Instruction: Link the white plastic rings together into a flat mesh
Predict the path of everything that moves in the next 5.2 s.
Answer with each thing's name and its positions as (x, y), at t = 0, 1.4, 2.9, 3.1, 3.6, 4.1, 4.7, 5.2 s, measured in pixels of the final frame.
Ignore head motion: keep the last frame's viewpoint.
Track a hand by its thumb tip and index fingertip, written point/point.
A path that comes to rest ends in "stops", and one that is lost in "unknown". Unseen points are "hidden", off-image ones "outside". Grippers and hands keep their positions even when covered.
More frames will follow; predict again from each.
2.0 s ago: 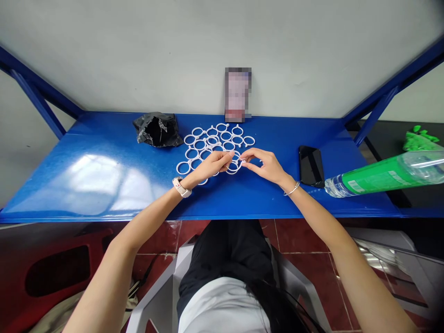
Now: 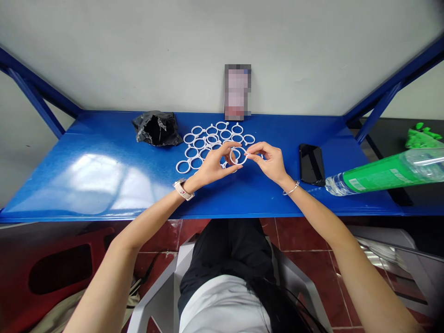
left hand: (244, 166)/(242, 147) (242, 161)/(241, 150) (235, 147)/(235, 158) (240, 157)/(237, 149) (243, 165)/(241, 144) (243, 165)/(241, 145) (244, 166)/(241, 148) (244, 169)/(243, 152)
right hand: (245, 155)/(247, 155) (251, 152)/(251, 150) (245, 155)/(245, 154) (246, 156)/(246, 154) (246, 157)/(245, 156) (245, 158)/(245, 159) (245, 157)/(244, 156) (241, 164)/(240, 160)

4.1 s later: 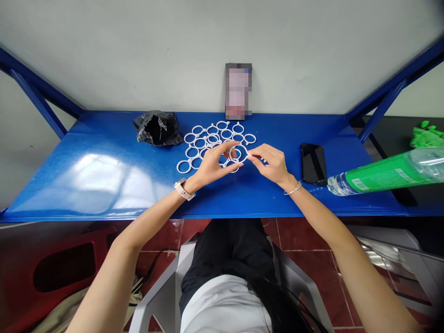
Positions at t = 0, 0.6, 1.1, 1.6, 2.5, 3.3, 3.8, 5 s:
white plastic ring: (239, 154) (239, 156) (240, 159) (241, 159) (243, 157) (242, 158) (242, 159) (250, 158)
left hand: (244, 165)/(242, 145) (245, 166)/(242, 148) (245, 169)/(244, 152) (244, 167)/(244, 151) (243, 166)/(243, 160) (243, 166)/(245, 159) (244, 166)/(243, 157) (239, 163)/(241, 159)
right hand: (246, 158)/(246, 158) (246, 157)/(245, 156) (242, 164)/(241, 159) (242, 166)/(241, 164) (244, 163)/(243, 163) (244, 162)/(242, 161) (245, 161)/(237, 156) (243, 165)/(241, 148)

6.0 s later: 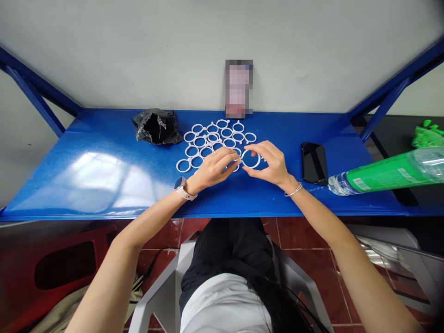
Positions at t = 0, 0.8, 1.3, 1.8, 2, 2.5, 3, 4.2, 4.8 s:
white plastic ring: (250, 157) (251, 156) (250, 158) (250, 158) (249, 156) (248, 156) (245, 159) (242, 158) (242, 156)
right hand: (243, 164)/(242, 150) (244, 164)/(241, 143) (241, 166)/(237, 148) (241, 167)/(236, 148) (241, 166)/(237, 145) (241, 163)/(236, 146) (238, 168)/(235, 150) (243, 162)/(239, 159) (241, 162)/(243, 155)

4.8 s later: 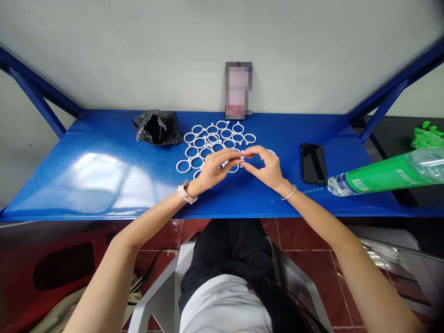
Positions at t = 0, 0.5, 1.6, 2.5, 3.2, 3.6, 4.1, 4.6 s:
left hand: (241, 162)/(245, 157) (241, 162)/(242, 159) (248, 173)/(250, 150) (246, 169)/(247, 148) (242, 160)/(241, 140) (238, 162)/(240, 145) (238, 163)/(240, 148) (239, 165)/(241, 150)
right hand: (240, 163)/(242, 156) (243, 161)/(240, 157) (244, 163)/(244, 163) (248, 155)/(248, 155) (245, 153)/(245, 151) (244, 155)/(244, 153) stops

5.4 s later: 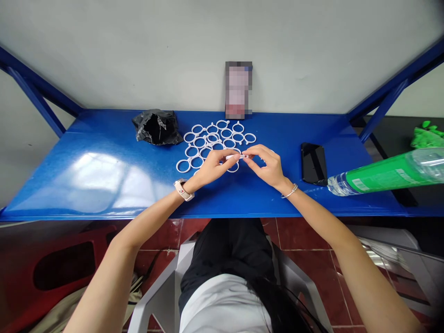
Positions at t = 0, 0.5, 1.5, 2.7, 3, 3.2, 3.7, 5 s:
left hand: (242, 155)/(240, 164) (237, 146)/(241, 163) (246, 168)/(244, 152) stops

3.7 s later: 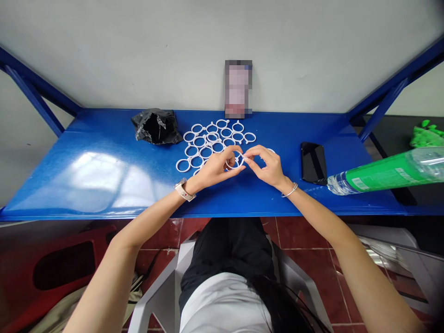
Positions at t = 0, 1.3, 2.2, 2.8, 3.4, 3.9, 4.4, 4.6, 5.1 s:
left hand: (244, 167)/(242, 154) (243, 167)/(242, 153) (245, 169)/(237, 155) (244, 171)/(230, 164) (245, 169)/(242, 154) (245, 169)/(242, 155) (242, 164)/(242, 147) (242, 163)/(242, 145) (241, 161)/(240, 144)

